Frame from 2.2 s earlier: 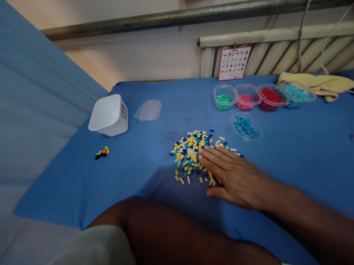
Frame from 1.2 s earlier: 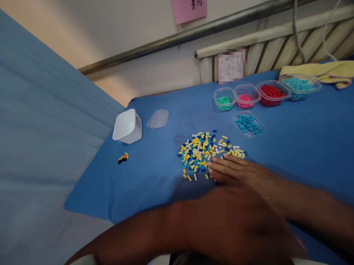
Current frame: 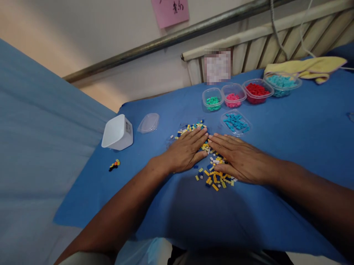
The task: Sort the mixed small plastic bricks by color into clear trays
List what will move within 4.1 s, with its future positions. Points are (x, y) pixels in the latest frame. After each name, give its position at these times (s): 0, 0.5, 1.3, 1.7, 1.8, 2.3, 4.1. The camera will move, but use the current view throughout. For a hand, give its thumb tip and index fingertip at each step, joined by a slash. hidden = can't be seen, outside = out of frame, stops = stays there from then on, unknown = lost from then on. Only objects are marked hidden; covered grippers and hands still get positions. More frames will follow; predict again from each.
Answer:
pile of mixed small plastic bricks: (207, 154) (203, 153) (204, 152) (204, 152) (205, 152) (204, 153) (201, 145)
left hand: (209, 155)/(209, 135) (204, 152)/(200, 132) (205, 151)/(202, 133) (208, 153)/(204, 133) (209, 150)/(207, 132) (199, 145)/(198, 131) (234, 152)/(240, 153)
right hand: (215, 169)/(207, 145) (212, 183)/(203, 161) (217, 178)/(206, 162) (216, 186)/(204, 156) (215, 186)/(205, 154) (216, 183)/(206, 153) (223, 158)/(216, 156)

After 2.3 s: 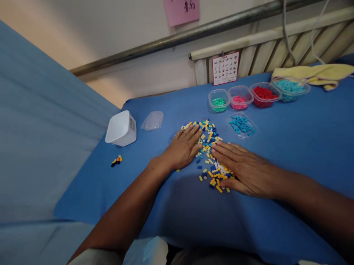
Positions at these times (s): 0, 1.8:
pile of mixed small plastic bricks: (208, 152) (205, 145)
left hand: (203, 144)/(202, 130) (243, 152)/(247, 154)
right hand: (219, 184)/(210, 153) (228, 158)/(221, 156)

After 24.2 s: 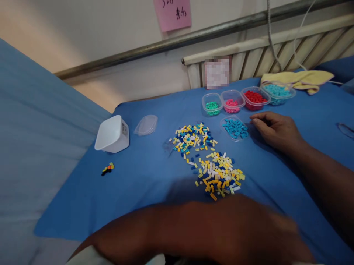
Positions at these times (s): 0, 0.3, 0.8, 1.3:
left hand: (272, 238)/(272, 238) (185, 144)/(189, 145) (184, 154)/(189, 155) (184, 153)/(189, 152)

